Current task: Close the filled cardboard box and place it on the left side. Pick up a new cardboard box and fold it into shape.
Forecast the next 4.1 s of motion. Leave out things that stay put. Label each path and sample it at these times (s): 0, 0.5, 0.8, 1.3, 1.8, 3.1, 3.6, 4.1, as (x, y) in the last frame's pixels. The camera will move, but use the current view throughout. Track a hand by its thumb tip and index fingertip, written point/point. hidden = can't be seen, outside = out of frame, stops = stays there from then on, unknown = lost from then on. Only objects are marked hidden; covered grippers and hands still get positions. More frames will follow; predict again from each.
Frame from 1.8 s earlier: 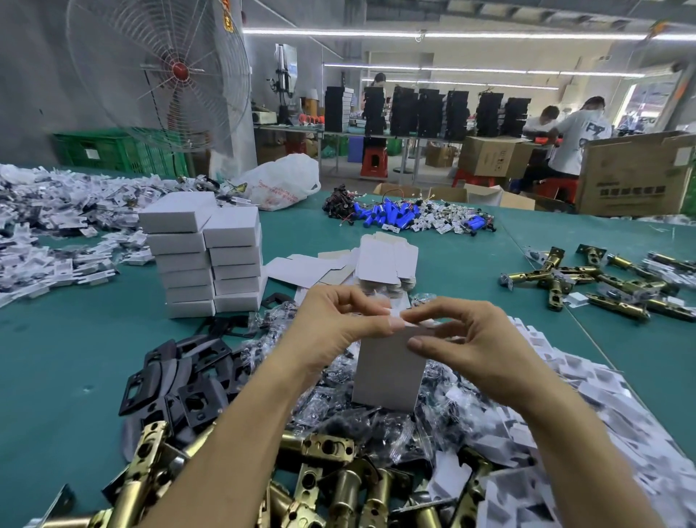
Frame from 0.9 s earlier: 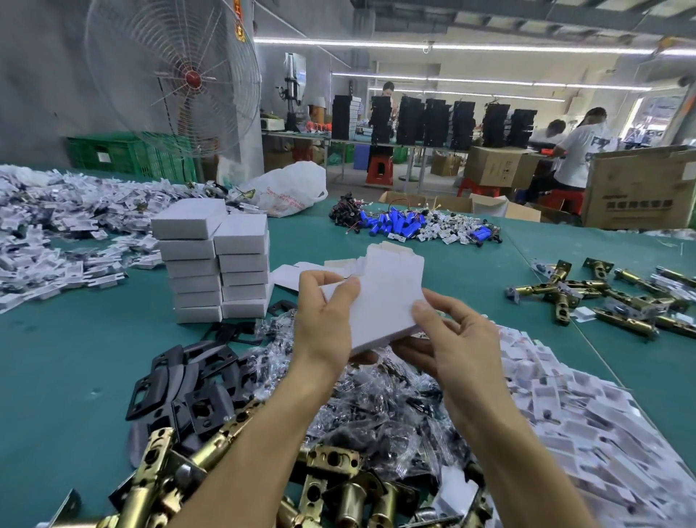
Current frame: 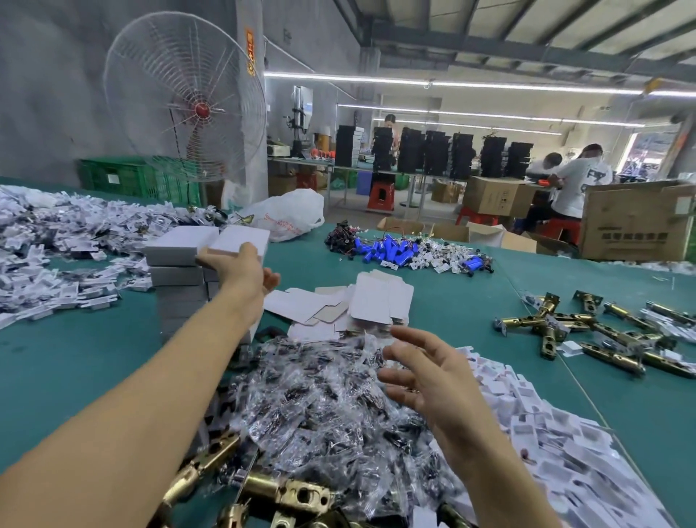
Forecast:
white cardboard box: (381, 296) (381, 296) (381, 296) (381, 296) (385, 302) (443, 311) (399, 342) (428, 356)
left hand: (248, 257)/(216, 252) (241, 247)/(210, 251) (279, 257)/(272, 251) (352, 322)/(373, 308) (347, 326)/(370, 303) (371, 290)/(363, 326) (383, 329)/(385, 346) (424, 355)/(416, 364)
right hand: (390, 344)/(387, 330) (383, 355)/(377, 346) (381, 378)/(380, 373) (386, 388)/(380, 383) (389, 390)/(381, 386) (411, 321)/(420, 359) (394, 323)/(432, 294) (433, 356)/(443, 301)

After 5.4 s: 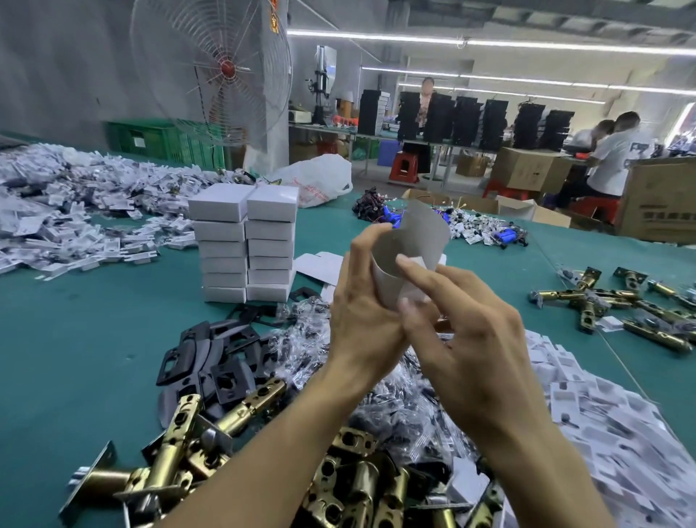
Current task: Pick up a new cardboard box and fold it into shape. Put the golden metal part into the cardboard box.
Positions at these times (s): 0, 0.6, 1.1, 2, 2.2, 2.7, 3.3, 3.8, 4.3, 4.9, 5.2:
white cardboard box: (407, 265) (425, 282) (419, 289) (400, 278) (403, 276) (407, 289) (452, 241) (373, 270) (315, 242) (319, 229) (316, 214)
left hand: (441, 294)/(394, 228) (443, 318)/(413, 259) (445, 323)/(406, 237) (450, 299)/(388, 235) (443, 300)/(386, 236) (438, 301)/(399, 260) (403, 236)/(373, 247) (359, 230)/(381, 262) (306, 206)/(332, 218) (314, 194)/(345, 217) (339, 217)/(347, 205)
right hand: (408, 302)/(402, 249) (451, 264)/(458, 235) (421, 289)/(438, 269) (404, 309)/(397, 271) (397, 316)/(394, 272) (397, 311)/(396, 263) (494, 260)/(517, 210) (399, 304)/(392, 250) (283, 392)/(273, 368) (291, 347)/(304, 343) (394, 307)/(399, 322)

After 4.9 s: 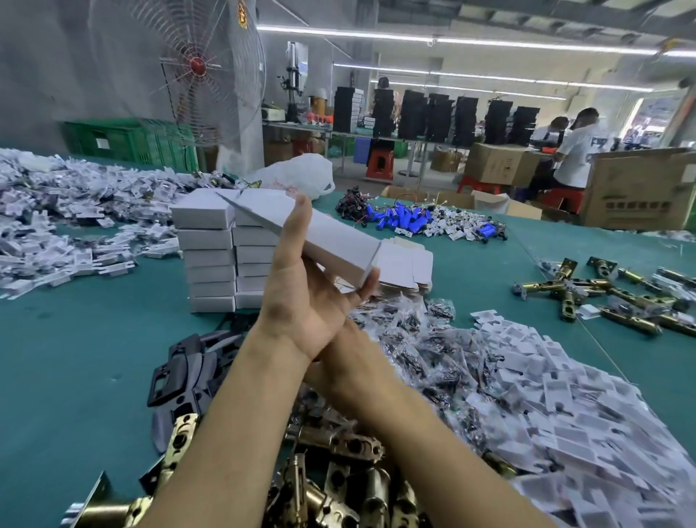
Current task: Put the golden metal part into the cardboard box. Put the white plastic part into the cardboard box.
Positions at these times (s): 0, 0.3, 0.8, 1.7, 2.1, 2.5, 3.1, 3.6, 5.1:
white cardboard box: (318, 236) (315, 221) (404, 270) (398, 291) (400, 288) (404, 298) (439, 310) (420, 299) (365, 258)
golden metal latch: hidden (388, 303) (497, 276) (508, 275) (497, 283) (489, 288) hidden hidden hidden
left hand: (314, 201)/(342, 222) (345, 225)/(343, 210) (413, 332)/(392, 258) (422, 337)/(392, 264) (433, 322)/(396, 240) (417, 314)/(385, 256) (438, 353)/(414, 268) (435, 350)/(415, 275) (427, 314)/(394, 257)
right hand: (291, 357)/(304, 351) (392, 310)/(398, 324) (507, 275)/(502, 261) (531, 277)/(521, 255) (505, 299)/(505, 278) (480, 317)/(467, 280) (470, 322)/(458, 300) (476, 278)/(458, 267) (420, 287)/(378, 282)

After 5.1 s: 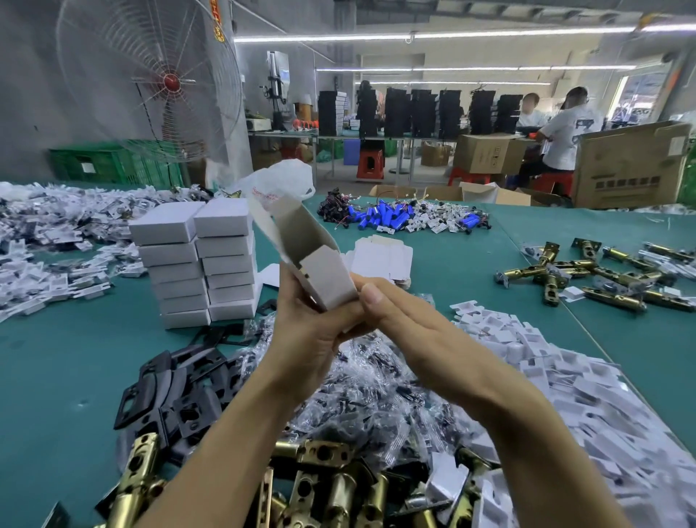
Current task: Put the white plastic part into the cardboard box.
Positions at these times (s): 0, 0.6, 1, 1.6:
white cardboard box: (313, 259) (296, 251) (298, 241) (372, 263)
left hand: (381, 311)/(345, 256) (359, 298)/(359, 271) (344, 272)/(344, 258) (386, 309)/(386, 297)
right hand: (362, 284)/(328, 282) (479, 373)/(482, 371) (483, 366)/(488, 377) (466, 254)/(456, 226)

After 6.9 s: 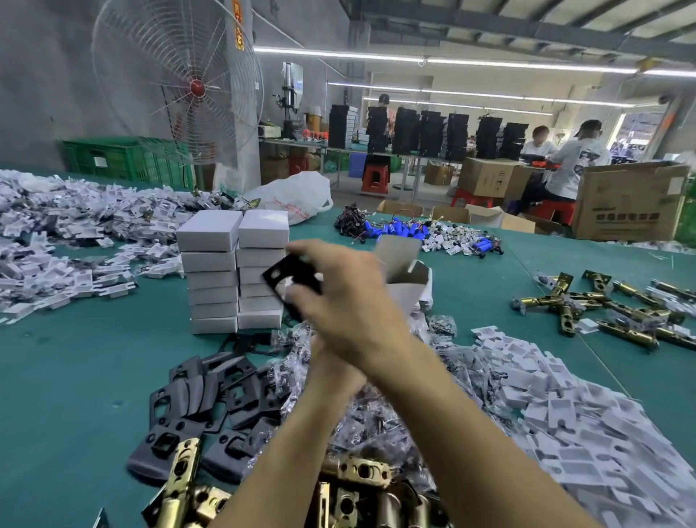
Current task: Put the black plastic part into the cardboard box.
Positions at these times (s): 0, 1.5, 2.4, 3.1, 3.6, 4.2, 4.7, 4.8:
white cardboard box: (402, 281) (357, 268) (413, 307) (416, 316) (415, 318) (395, 290) stops
black plastic plate: (291, 281) hidden (497, 287) (434, 313) (427, 320) hidden hidden hidden
left hand: (367, 330)/(377, 331) (371, 297)/(356, 290) (425, 341)/(409, 329) (436, 354)/(434, 330) (437, 356)/(436, 336) (415, 324)/(399, 314) (402, 320)/(389, 309) (405, 321)/(391, 312)
right hand: (290, 283)/(286, 251) (384, 416)/(399, 394) (509, 291)/(513, 274) (458, 300)/(450, 293) (449, 313)/(438, 310) (477, 336)/(455, 327) (465, 401)/(443, 379) (463, 398)/(439, 389)

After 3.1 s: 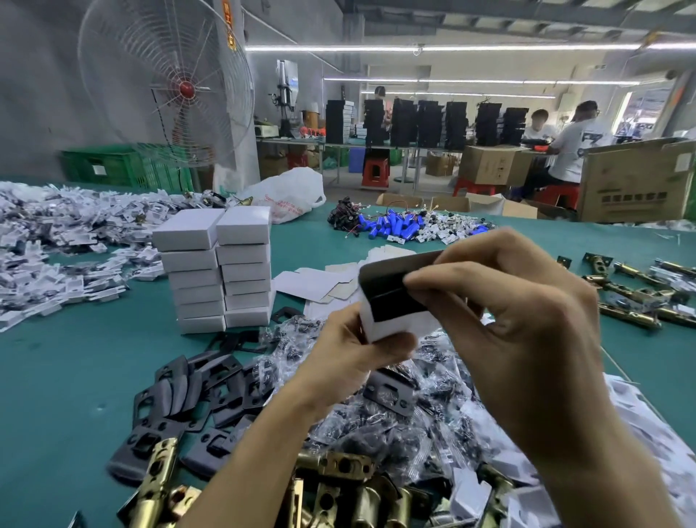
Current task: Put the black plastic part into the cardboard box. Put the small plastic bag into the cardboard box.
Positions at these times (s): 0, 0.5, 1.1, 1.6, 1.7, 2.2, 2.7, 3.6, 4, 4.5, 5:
white cardboard box: (394, 305) (392, 308) (372, 279) (367, 279) (368, 281) (366, 287) (379, 296) (414, 339) (411, 340) (402, 308) (411, 354)
small clear plastic bag: hidden hidden hidden (435, 383) (435, 383) (437, 385) (438, 382) (418, 308) hidden hidden hidden
left hand: (414, 343)/(412, 319) (415, 346)/(414, 325) (391, 314)/(379, 304) (381, 310)/(369, 300) (384, 311)/(371, 302) (389, 315)/(372, 305) (397, 325)/(379, 313) (424, 377)/(418, 359) (417, 375)/(412, 357) (424, 341)/(415, 329) (411, 329)/(381, 286)
right hand: (422, 285)/(414, 277) (416, 299)/(406, 297) (459, 323)/(435, 315) (454, 391)/(431, 370) (451, 388)/(426, 380) (446, 398)/(434, 381) (448, 383)/(441, 384) (429, 301)/(415, 297) (434, 314)/(406, 321) (423, 299)/(425, 258) (422, 340)/(413, 312)

